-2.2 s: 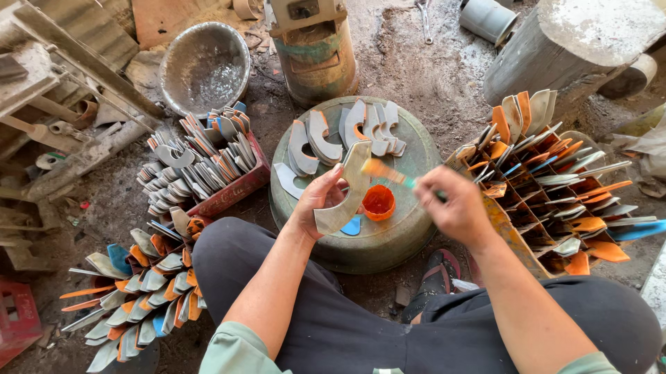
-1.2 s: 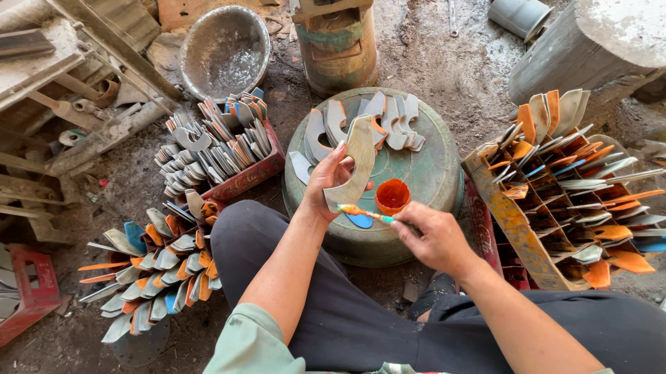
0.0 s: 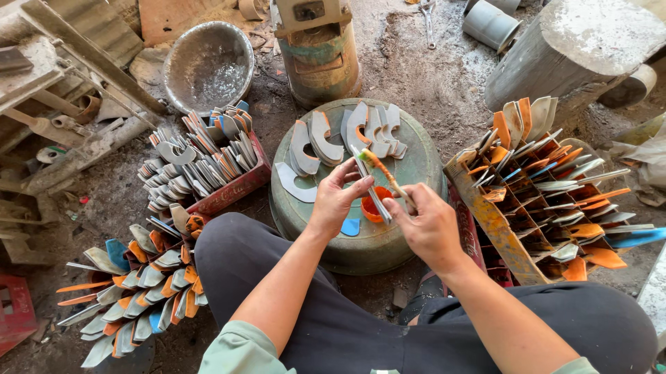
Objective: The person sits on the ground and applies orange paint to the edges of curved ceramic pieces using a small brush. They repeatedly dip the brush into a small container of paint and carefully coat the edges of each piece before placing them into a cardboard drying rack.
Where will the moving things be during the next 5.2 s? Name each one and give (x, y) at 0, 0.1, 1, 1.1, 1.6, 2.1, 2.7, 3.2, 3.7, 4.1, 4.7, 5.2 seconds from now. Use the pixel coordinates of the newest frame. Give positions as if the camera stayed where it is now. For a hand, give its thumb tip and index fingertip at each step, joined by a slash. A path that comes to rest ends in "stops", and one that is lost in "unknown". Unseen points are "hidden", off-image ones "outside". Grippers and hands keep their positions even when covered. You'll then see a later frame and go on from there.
paint-stained toothbrush: (388, 176) (383, 175) (443, 186) (450, 186) (468, 185) (436, 201) (439, 187) (430, 167) (462, 144) (569, 109) (452, 146) (448, 139)
curved grey piece stack: (370, 187) (370, 185) (394, 198) (403, 197) (391, 178) (372, 172) (351, 173) (346, 167) (357, 184) (351, 187) (405, 208) (407, 228)
curved grey piece: hidden hidden (408, 215) (410, 213) (400, 209) (395, 207) (399, 205) (411, 193) (418, 184) (469, 204) (414, 242) (407, 234)
left hand: (370, 179)/(365, 155) (371, 179)/(364, 155) (385, 212)/(391, 185) (395, 209)/(402, 181) (394, 182)/(394, 158) (359, 163)/(373, 139) (333, 159)/(351, 141) (332, 152)/(347, 143) (357, 170)/(362, 168) (343, 159)/(366, 162) (396, 206)/(419, 213) (389, 205)/(423, 207)
right hand: (386, 203)/(397, 195) (384, 199)/(395, 192) (435, 200)/(442, 207) (441, 200)/(443, 207) (449, 203)/(448, 205) (420, 215)/(420, 223) (427, 211)/(429, 213) (428, 186)/(435, 187) (452, 168)/(454, 171) (534, 159)/(533, 160) (447, 188)/(444, 190) (432, 180)/(429, 178)

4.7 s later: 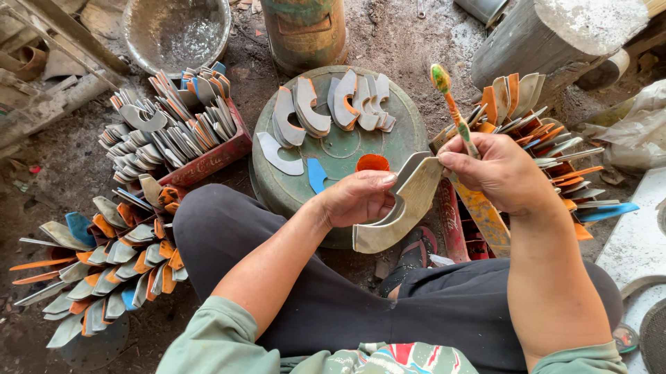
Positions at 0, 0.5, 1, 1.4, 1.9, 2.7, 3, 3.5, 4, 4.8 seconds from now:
paint-stained toothbrush: (456, 114) (452, 106) (473, 92) (379, 182) (455, 135) (424, 135) (415, 138) (414, 136) (388, 172) (399, 176)
curved grey piece stack: (402, 177) (403, 196) (387, 185) (356, 136) (353, 138) (350, 138) (352, 139) (326, 123) (317, 121) (290, 102)
left hand: (393, 174)/(415, 183) (388, 171)/(420, 176) (376, 157)/(402, 151) (335, 123)/(345, 105) (320, 127)/(333, 98) (346, 158)/(360, 110) (343, 153)/(363, 109) (321, 134)/(333, 102) (329, 146)/(315, 100) (303, 130)/(280, 80)
right hand: (447, 157)/(443, 159) (432, 148)/(429, 147) (445, 125)/(435, 127) (384, 193)/(396, 175) (416, 172)/(417, 167) (408, 167)/(405, 173) (401, 170)/(399, 179) (414, 157)/(399, 169) (395, 172)/(400, 171) (415, 181)/(421, 182)

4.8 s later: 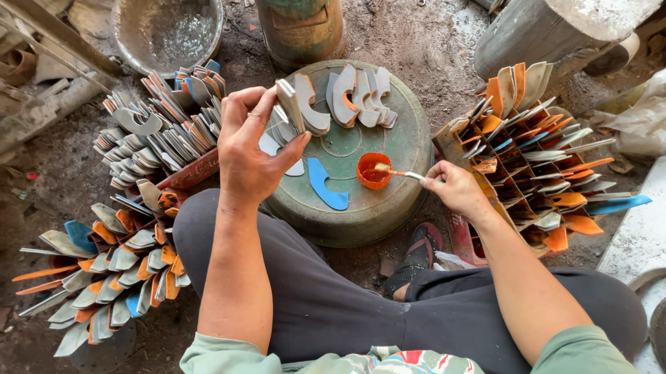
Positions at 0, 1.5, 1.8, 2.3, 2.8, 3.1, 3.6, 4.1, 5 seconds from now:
paint-stained toothbrush: (406, 175) (404, 163) (403, 163) (410, 158) (380, 170) (397, 141) (397, 135) (395, 137) (350, 177)
curved grey piece stack: (290, 107) (316, 142) (314, 139) (310, 135) (326, 144) (329, 151) (334, 157) (331, 157) (328, 144)
left hand: (305, 136)/(280, 84) (321, 161)/(309, 118) (317, 161)/(301, 117) (312, 157)/(296, 112) (328, 169)/(316, 125) (328, 175)/(319, 133) (330, 181)/(324, 135) (326, 181)/(322, 136) (326, 169)/(313, 126)
right hand: (423, 179)/(428, 179) (414, 181)/(413, 186) (418, 178)/(410, 185) (431, 170)/(417, 180) (395, 192)/(398, 192) (400, 168)/(401, 172) (401, 160)/(408, 164) (403, 162)/(411, 161) (366, 204)/(374, 204)

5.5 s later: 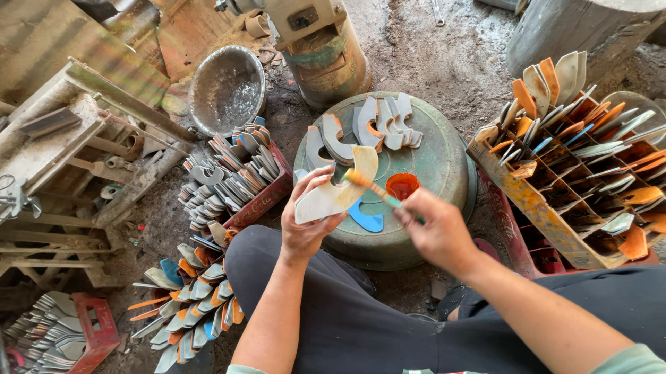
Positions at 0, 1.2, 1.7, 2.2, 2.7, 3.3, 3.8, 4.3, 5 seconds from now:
paint-stained toothbrush: (381, 193) (417, 170) (417, 201) (426, 180) (437, 159) (405, 168) (399, 173) (400, 171) (413, 168)
curved grey piece stack: (342, 193) (315, 204) (298, 137) (345, 167) (360, 170) (358, 180) (368, 190) (368, 191) (361, 188)
left hand: (346, 215)/(328, 177) (298, 217)/(313, 177) (317, 175)/(298, 109) (331, 152)/(356, 143) (346, 160)/(368, 146) (342, 166)/(367, 155) (354, 173)/(385, 167) (354, 176)/(385, 168) (345, 170)/(374, 161)
right hand: (397, 215)/(401, 213) (436, 178)/(440, 176) (432, 200)/(434, 201) (446, 187)/(447, 190) (451, 184)/(445, 185) (430, 189)/(425, 187) (420, 184)/(423, 187) (418, 185)/(423, 186) (433, 183)/(437, 182)

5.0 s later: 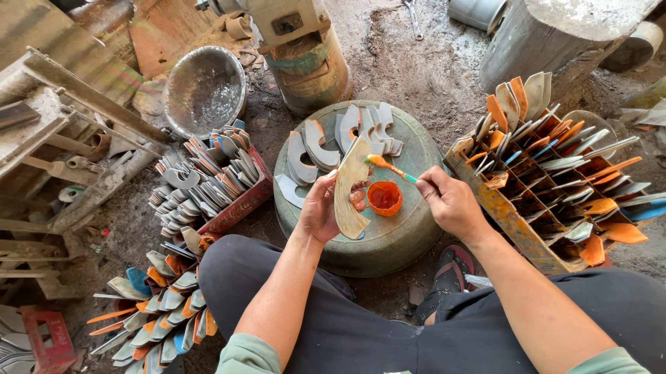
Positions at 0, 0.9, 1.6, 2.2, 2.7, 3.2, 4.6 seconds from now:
paint-stained toothbrush: (398, 171) (387, 179) (379, 188) (409, 164) (396, 178) (406, 166) outside
curved grey piece stack: (348, 189) (349, 193) (353, 196) (363, 168) (365, 168) (365, 171) (567, 198)
left hand: (332, 171)/(360, 163) (335, 178)/(363, 169) (340, 179)/(366, 177) (369, 190)/(352, 157) (366, 189)/(351, 157) (365, 191)/(350, 158) (582, 204)/(559, 184)
right hand: (417, 186)/(421, 186) (413, 185)/(418, 185) (411, 186)/(416, 187) (433, 176)/(438, 173) (425, 178)/(433, 182) (431, 179)/(433, 178) outside

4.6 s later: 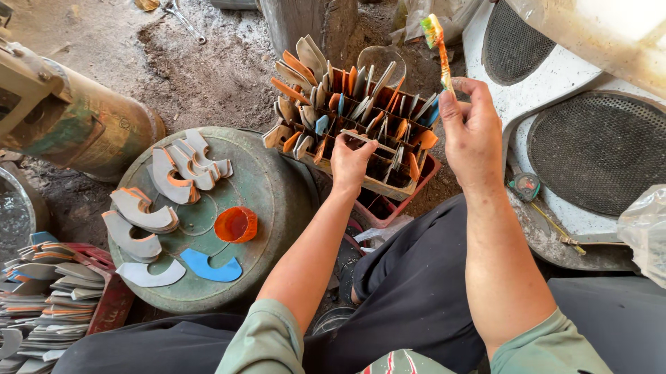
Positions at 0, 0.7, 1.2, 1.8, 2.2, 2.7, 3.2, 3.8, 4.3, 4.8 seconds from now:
paint-stained toothbrush: (443, 62) (432, 63) (431, 64) (430, 65) (429, 63) (431, 63) (430, 64) (435, 64) (424, 54) (248, 96)
curved grey piece stack: (366, 141) (369, 150) (370, 157) (375, 152) (376, 151) (390, 152) (397, 156) (396, 160) hidden hidden
left hand: (376, 141)/(357, 131) (378, 149)/(360, 147) (379, 157)/(365, 160) (373, 145)/(359, 156) (373, 149)/(365, 161) (385, 156)/(383, 163) (399, 159)/(376, 160) (387, 154)/(379, 168) (336, 235)/(324, 236) (187, 264)/(179, 273)
right hand: (443, 95)/(449, 90) (432, 97)/(441, 90) (433, 97)/(439, 94) (432, 97)/(439, 95) (433, 96)/(437, 97) (433, 98)/(440, 98) (434, 99)/(439, 98) (436, 97)/(442, 96) (429, 85)/(432, 95) (269, 130)/(282, 125)

